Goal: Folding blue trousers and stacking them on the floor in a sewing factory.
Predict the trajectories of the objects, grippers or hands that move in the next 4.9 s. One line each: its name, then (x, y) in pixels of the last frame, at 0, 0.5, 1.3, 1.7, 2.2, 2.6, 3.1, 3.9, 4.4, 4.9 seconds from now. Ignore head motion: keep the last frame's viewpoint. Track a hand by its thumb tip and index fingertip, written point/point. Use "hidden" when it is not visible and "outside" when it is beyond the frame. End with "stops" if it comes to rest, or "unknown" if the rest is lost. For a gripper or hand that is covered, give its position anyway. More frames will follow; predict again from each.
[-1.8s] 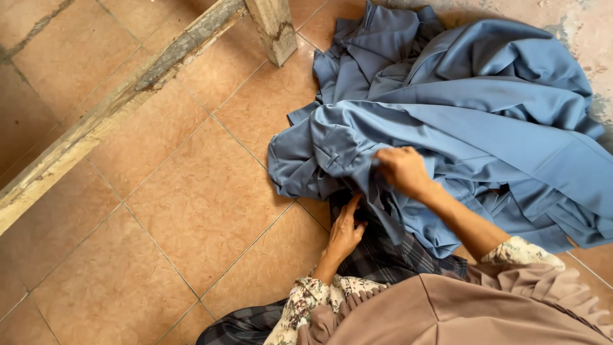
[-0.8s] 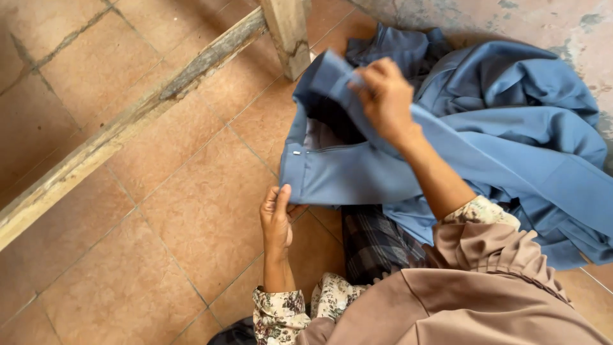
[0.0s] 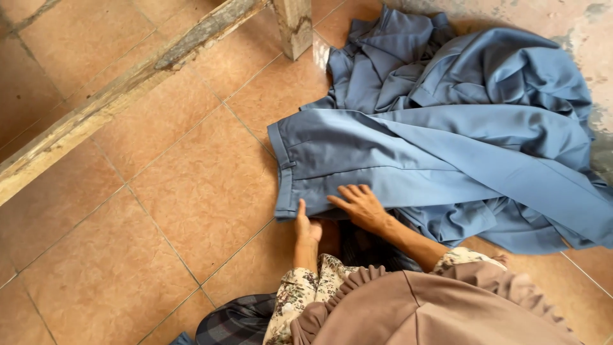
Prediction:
blue trousers: (421, 158) (390, 157) (350, 172) (280, 211) (265, 220) (254, 221) (227, 251) (240, 246) (238, 234) (244, 239)
left hand: (299, 194)/(307, 197) (229, 177)/(228, 185) (165, 215)/(167, 217) (100, 316)/(119, 306) (221, 263)/(237, 271) (206, 267)/(212, 276) (176, 315)/(171, 342) (247, 291)/(240, 274) (237, 277)/(234, 277) (252, 288)/(248, 286)
right hand: (347, 200)/(331, 196) (470, 157)/(461, 145) (420, 186)/(410, 161) (325, 211)/(320, 204) (325, 220)/(318, 211) (315, 233)/(300, 219) (294, 240)/(280, 232) (331, 195)/(340, 189) (334, 175)/(337, 169) (331, 180)/(341, 166)

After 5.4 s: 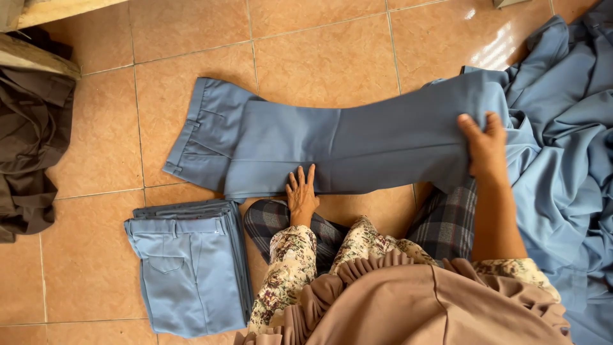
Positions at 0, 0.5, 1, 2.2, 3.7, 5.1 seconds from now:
blue trousers: (333, 149) (339, 150) (342, 140) (330, 150) (315, 150) (323, 158)
left hand: (314, 197)/(311, 166) (325, 195)/(326, 167) (352, 179)/(349, 177) (400, 197)/(406, 182) (316, 180)/(306, 157) (305, 195)/(305, 188)
right hand: (466, 120)/(475, 117) (461, 154)/(466, 141) (475, 151)/(487, 132) (427, 136)/(439, 106) (415, 157)/(422, 155) (351, 202)/(351, 177)

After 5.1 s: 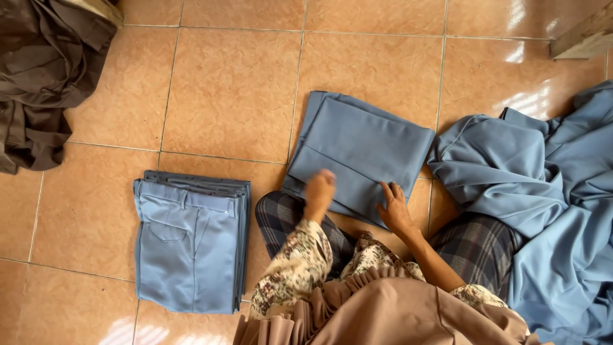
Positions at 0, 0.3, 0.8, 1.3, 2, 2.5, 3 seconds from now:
blue trousers: (360, 156) (360, 156) (357, 155) (360, 153) (352, 140) (360, 143) (360, 174)
left hand: (333, 188)/(334, 182) (299, 164)/(294, 162) (302, 172)/(283, 159) (328, 159)/(310, 156) (370, 134)/(370, 134) (345, 182)/(336, 183) (338, 190)/(329, 187)
right hand: (378, 205)/(383, 181) (377, 207)/(379, 184) (369, 208)/(378, 183) (357, 218)/(374, 176) (365, 201)/(363, 185) (375, 194)/(373, 186) (419, 149)/(421, 153)

